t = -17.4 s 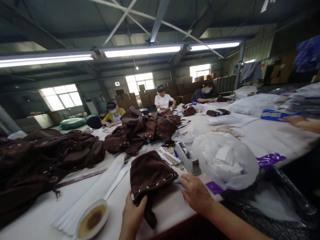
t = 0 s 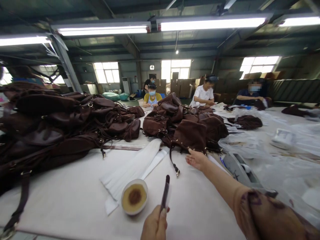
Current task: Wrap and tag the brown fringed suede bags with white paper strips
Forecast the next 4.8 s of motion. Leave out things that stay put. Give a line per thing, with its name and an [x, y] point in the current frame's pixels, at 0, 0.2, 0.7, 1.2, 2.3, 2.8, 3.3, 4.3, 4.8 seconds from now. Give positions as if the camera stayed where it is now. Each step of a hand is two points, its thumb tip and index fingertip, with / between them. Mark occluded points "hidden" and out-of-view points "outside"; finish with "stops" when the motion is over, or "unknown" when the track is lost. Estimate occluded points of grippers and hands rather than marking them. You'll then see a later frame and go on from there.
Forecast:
brown suede bag: [190, 135] [195, 140] stops
long brown strap: [165, 195] [170, 196] [183, 197] [189, 203] [185, 201] [187, 204] [189, 207] [188, 204] [188, 202]
left hand: [166, 207]/[169, 215] [168, 208]/[171, 219] [174, 210]/[174, 211] [176, 202]/[179, 203] [185, 209]/[182, 205] unknown
right hand: [186, 148]/[188, 150] [182, 175]/[179, 170] [193, 195]/[195, 200] [203, 215]/[195, 217] [188, 200]/[187, 203] unknown

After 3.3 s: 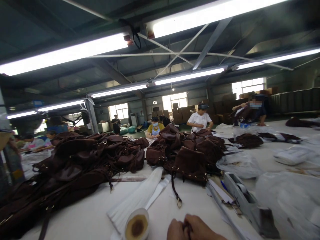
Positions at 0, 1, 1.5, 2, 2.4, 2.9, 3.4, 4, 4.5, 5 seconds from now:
long brown strap: [186, 230] [186, 227] [186, 226] [189, 226] [190, 228] [190, 230] [194, 233] [194, 233] [192, 235] [191, 235]

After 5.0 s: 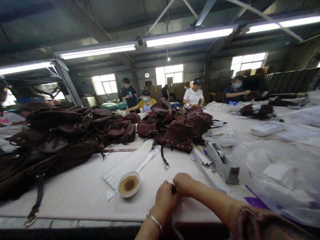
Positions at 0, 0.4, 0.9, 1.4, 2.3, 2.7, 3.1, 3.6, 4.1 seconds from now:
long brown strap: [174, 190] [176, 188] [174, 190] [176, 191] [179, 191] stops
left hand: [178, 194]/[175, 193] [177, 195]/[175, 192] [178, 196]/[174, 193] [180, 196]/[177, 192] [181, 200]/[177, 193] [181, 201]/[179, 192] [183, 202]/[182, 193] [182, 200]/[181, 195] [185, 200]/[181, 196]
right hand: [178, 190]/[177, 188] [180, 187]/[180, 184] [178, 190]/[177, 188] [179, 190]/[179, 187] [183, 190]/[185, 191] [182, 192]/[182, 189] [181, 191]/[183, 189] [181, 191]/[183, 188] [182, 195]/[183, 189]

